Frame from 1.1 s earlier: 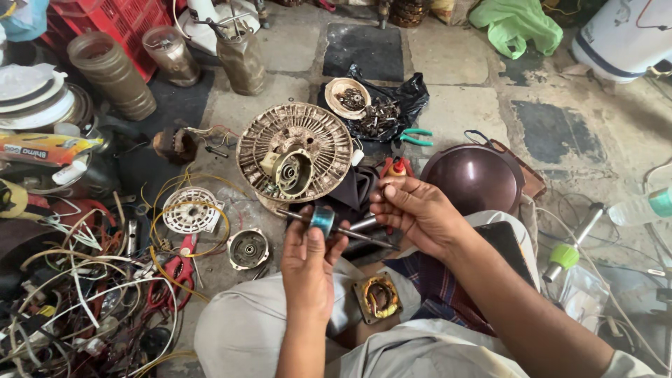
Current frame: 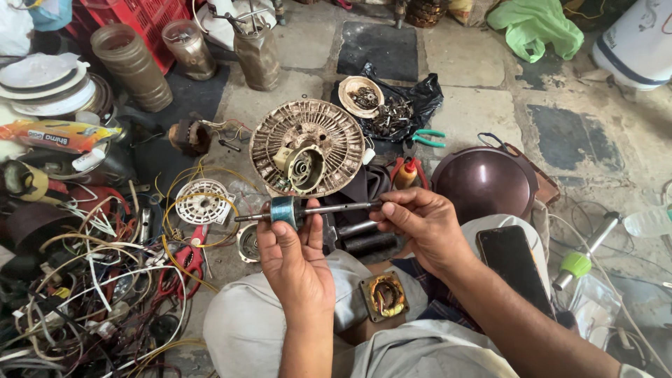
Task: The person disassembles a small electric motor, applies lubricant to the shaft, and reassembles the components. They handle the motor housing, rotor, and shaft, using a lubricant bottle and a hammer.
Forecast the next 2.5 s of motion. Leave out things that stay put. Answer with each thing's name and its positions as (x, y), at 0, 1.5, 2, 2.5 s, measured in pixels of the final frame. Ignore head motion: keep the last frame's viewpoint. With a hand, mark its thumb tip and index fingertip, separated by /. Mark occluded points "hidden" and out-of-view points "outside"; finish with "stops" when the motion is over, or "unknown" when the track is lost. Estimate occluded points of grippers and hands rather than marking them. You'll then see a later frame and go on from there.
blue motor rotor with steel shaft: (286, 213) (279, 223) (295, 228) (226, 218)
left hand: (279, 225)/(278, 205) (271, 233)/(269, 217) (285, 237)/(284, 219) (209, 226)/(212, 214)
right hand: (391, 206)/(385, 200) (345, 232)/(345, 229) (343, 216)/(336, 219) (327, 234)/(328, 233)

